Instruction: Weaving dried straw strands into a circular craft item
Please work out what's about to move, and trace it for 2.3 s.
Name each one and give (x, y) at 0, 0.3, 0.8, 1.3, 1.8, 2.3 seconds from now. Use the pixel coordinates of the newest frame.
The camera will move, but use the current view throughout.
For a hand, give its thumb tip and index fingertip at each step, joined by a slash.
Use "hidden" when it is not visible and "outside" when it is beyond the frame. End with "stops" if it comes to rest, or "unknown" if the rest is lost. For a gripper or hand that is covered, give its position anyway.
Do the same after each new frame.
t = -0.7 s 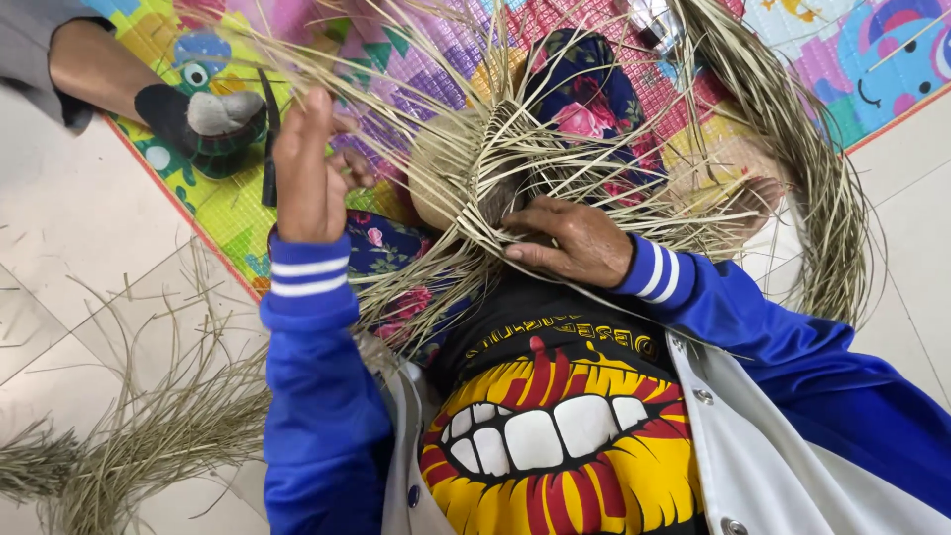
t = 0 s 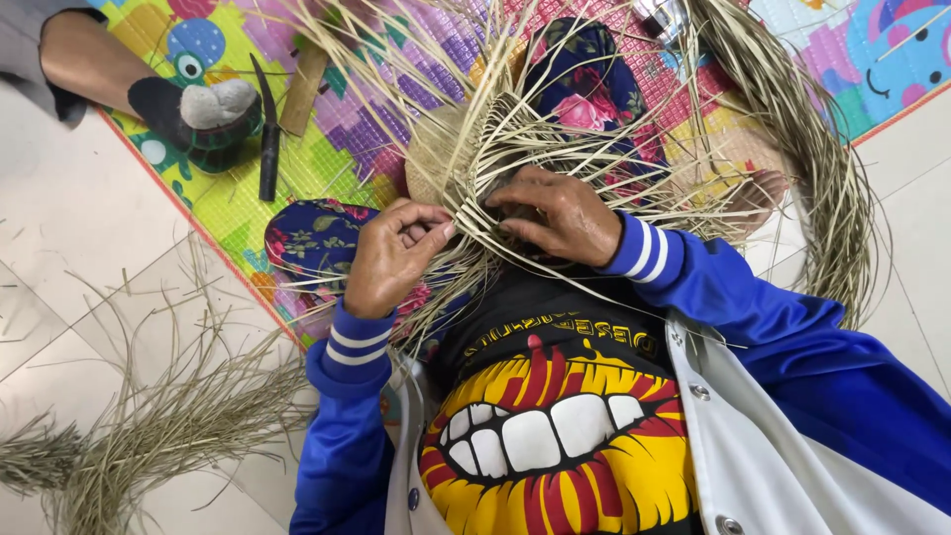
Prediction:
round woven straw piece with loose strands: (464, 166) (463, 165) (462, 160) (452, 156) stops
left hand: (452, 229)/(450, 220) (453, 219)/(451, 217) (451, 229)/(451, 224) (448, 228)/(448, 222) (449, 222)/(435, 233) (457, 218)/(452, 214)
right hand: (502, 227)/(490, 203) (496, 236)/(481, 209) (481, 211)/(467, 197) (447, 204)/(448, 201) (448, 199)/(452, 194) (443, 182)/(449, 180)

